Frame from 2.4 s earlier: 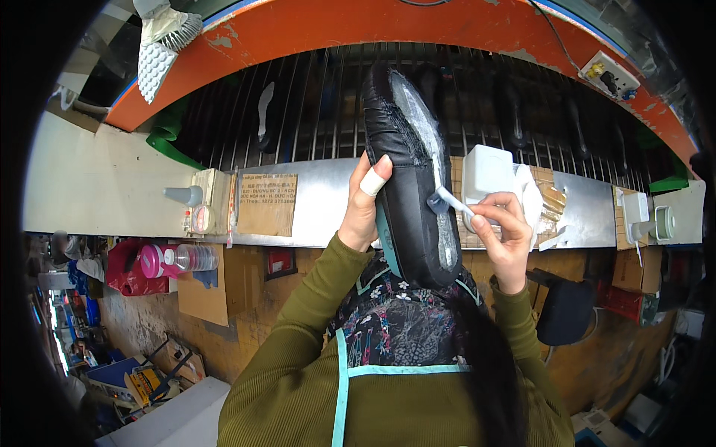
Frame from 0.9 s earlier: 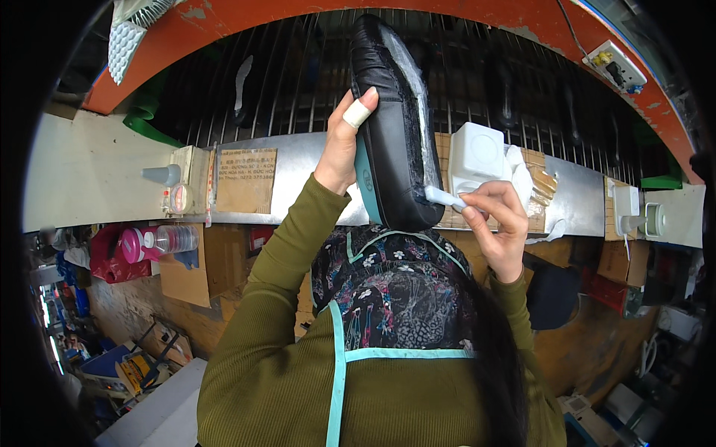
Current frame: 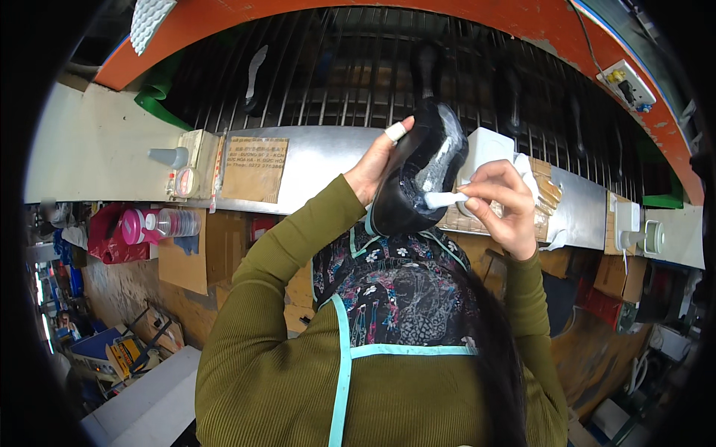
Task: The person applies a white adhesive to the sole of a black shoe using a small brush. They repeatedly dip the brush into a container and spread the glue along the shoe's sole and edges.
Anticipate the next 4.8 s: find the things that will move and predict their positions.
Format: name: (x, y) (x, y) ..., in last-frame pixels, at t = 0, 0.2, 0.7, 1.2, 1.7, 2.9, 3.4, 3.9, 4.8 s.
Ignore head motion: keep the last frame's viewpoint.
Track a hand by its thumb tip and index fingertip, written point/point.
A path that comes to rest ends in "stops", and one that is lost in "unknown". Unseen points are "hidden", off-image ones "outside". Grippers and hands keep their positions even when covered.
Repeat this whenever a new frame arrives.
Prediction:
black shoe on teal last: (418, 168) (413, 176) (422, 208) (407, 196) (392, 186) (369, 126) (341, 118) (325, 109) hidden
black shoe on teal last: (426, 69) (426, 69) (426, 69) (426, 69) (426, 69) (426, 69) (426, 69) (402, 47) (442, 152)
small white glue brush: (456, 198) (446, 190) (414, 194) (416, 168) (377, 155) (425, 68) (425, 100) (452, 136) (499, 209)
left hand: (410, 116)/(444, 136) (411, 131)/(449, 149) (422, 232)/(440, 223) (422, 219)/(441, 213) (396, 196)/(431, 216) (333, 99)/(370, 105) (321, 101)/(347, 97) (314, 100)/(322, 97) (363, 192)/(382, 136)
right hand: (465, 200)/(462, 188) (455, 192)/(449, 179) (428, 188)/(415, 180) (435, 164)/(423, 152) (394, 151)/(381, 141) (436, 86)/(434, 73) (423, 107)/(422, 118) (405, 105)/(428, 98) (500, 216)/(499, 216)

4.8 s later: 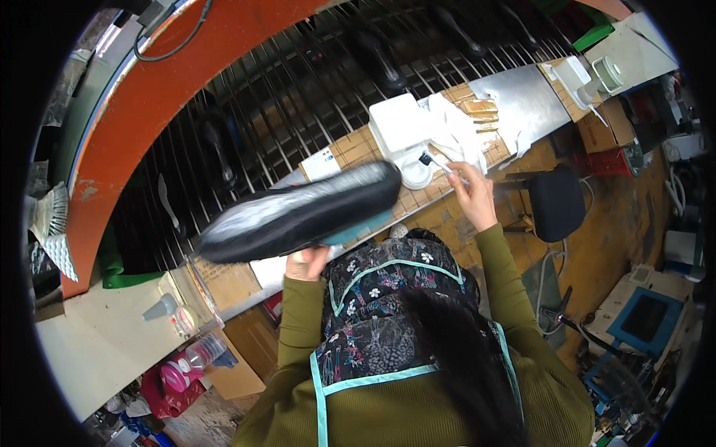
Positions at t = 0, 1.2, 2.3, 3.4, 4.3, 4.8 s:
black shoe on teal last: (302, 215) (343, 223) (348, 286) (311, 250) (304, 211) (289, 215)
small white glue brush: (444, 168) (438, 167) (384, 86) (391, 135) (406, 177) (391, 158)
left hand: (301, 260)/(292, 192) (329, 200)/(278, 190) (370, 195)/(363, 195) (338, 177)/(325, 173) (339, 168)/(330, 165) (332, 171)/(320, 167)
right hand: (449, 173)/(449, 173) (444, 170)/(440, 171) (404, 99)/(397, 77) (404, 144)/(396, 124) (423, 185)/(415, 167) (406, 163)/(396, 146)

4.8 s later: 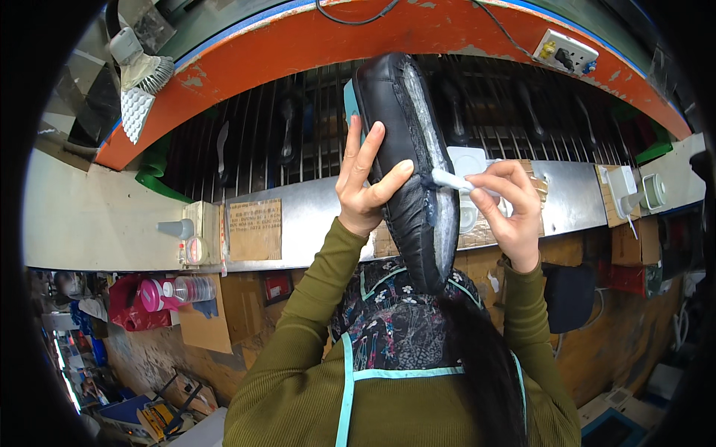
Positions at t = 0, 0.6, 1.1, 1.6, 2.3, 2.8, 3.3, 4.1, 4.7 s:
black shoe on teal last: (409, 170) (405, 172) (401, 173) (402, 182) (391, 182) (388, 186) (394, 182) (406, 180) (429, 187)
small white glue brush: (463, 184) (458, 210) (458, 216) (465, 241) (450, 198) (462, 245) (454, 199) (470, 216) (473, 191)
right hand: (472, 193)/(471, 177) (468, 214)/(465, 201) (467, 222)/(466, 207) (469, 249)/(467, 236) (460, 209)/(458, 196) (466, 249)/(462, 238) (463, 213)/(461, 200) (476, 224)/(474, 212) (472, 199)/(467, 185)

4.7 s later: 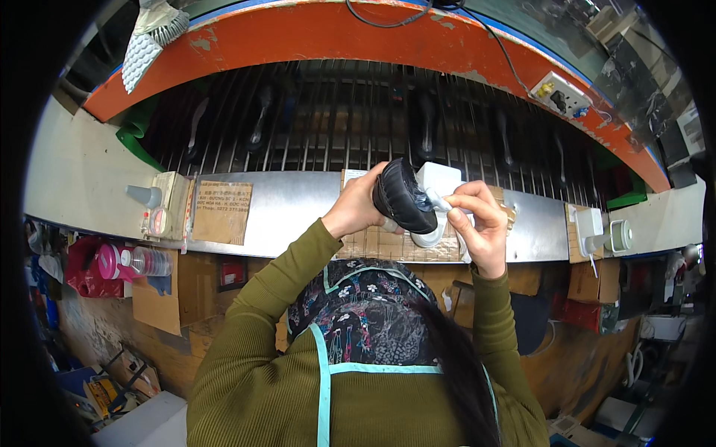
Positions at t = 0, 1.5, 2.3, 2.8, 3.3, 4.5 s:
black shoe on teal last: (403, 197) (327, 197) (370, 203) (411, 193) (399, 190) (387, 195)
small white glue brush: (447, 206) (448, 240) (454, 218) (445, 193) (452, 133) (438, 174)
left hand: (394, 225)/(400, 169) (250, 213)/(301, 137) (331, 181)/(358, 173) (397, 213)/(407, 168) (394, 224)/(394, 165) (378, 181)/(395, 164)
right hand: (445, 213)/(443, 200) (450, 245)/(451, 244) (457, 229)/(460, 224) (451, 206)/(456, 192) (458, 149)/(461, 136) (442, 179)/(443, 167)

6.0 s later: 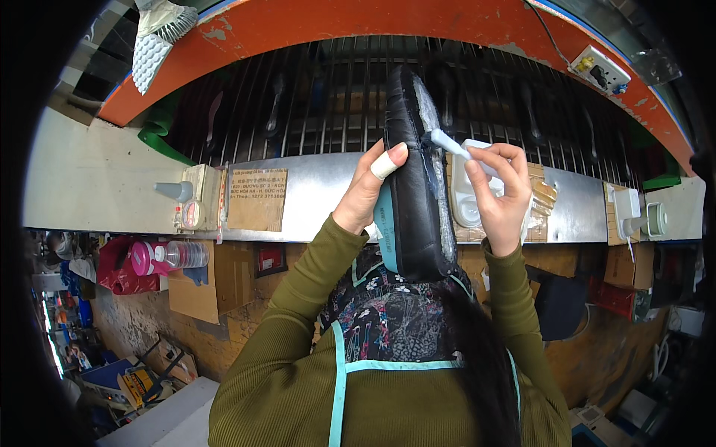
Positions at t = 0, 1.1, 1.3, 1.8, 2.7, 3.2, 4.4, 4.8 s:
black shoe on teal last: (417, 173) (411, 158) (412, 160) (415, 162) (424, 216) (444, 249) (415, 172) (425, 183)
small white glue brush: (461, 151) (462, 216) (465, 224) (470, 215) (438, 207) (422, 219) (433, 238) (505, 130)
left hand: (401, 144)/(418, 148) (392, 117)/(409, 127) (392, 117)/(411, 128) (402, 108)/(426, 123) (436, 226)/(459, 218) (460, 253)/(488, 264) (372, 129)/(431, 141) (390, 154)/(434, 153)
right hand: (469, 163)/(470, 149) (467, 218)/(466, 207) (469, 226)/(468, 214) (475, 218)/(475, 205) (450, 205)/(442, 194) (440, 215)/(430, 203) (442, 244)/(445, 231) (502, 146)/(508, 137)

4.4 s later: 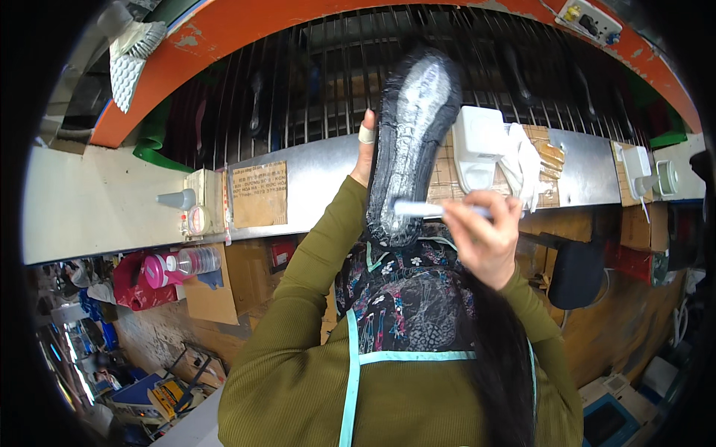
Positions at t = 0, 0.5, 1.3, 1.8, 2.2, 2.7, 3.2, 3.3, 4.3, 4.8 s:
black shoe on teal last: (412, 145) (424, 155) (341, 153) (342, 144) (327, 158) (336, 167) (330, 163) (329, 169) (332, 180) (419, 135)
small white glue brush: (436, 210) (500, 89) (497, 202) stops
white cloth: (522, 165) (522, 165) (522, 165) (522, 165) (520, 163) (541, 169) (547, 175) (537, 168) (525, 164) (525, 164)
small white scrap of cloth: hidden hidden hidden hidden hidden hidden hidden hidden (534, 176) (515, 288)
left hand: (360, 107)/(426, 112) (382, 129)/(430, 124) (302, 132)/(364, 128) (314, 122)/(363, 131) (310, 144)/(347, 149) (319, 155)/(356, 161) (323, 155)/(353, 158) (326, 160)/(354, 165) (286, 176)/(356, 161) (353, 113)/(418, 100)
right hand: (448, 216)/(449, 202) (500, 108)/(503, 97) (474, 199)/(477, 189) (535, 165)/(536, 164) (515, 164)/(519, 161) (549, 160)/(546, 154) (550, 172)/(550, 164) (538, 165)/(538, 157) (533, 178)/(534, 172) (519, 281)/(518, 274)

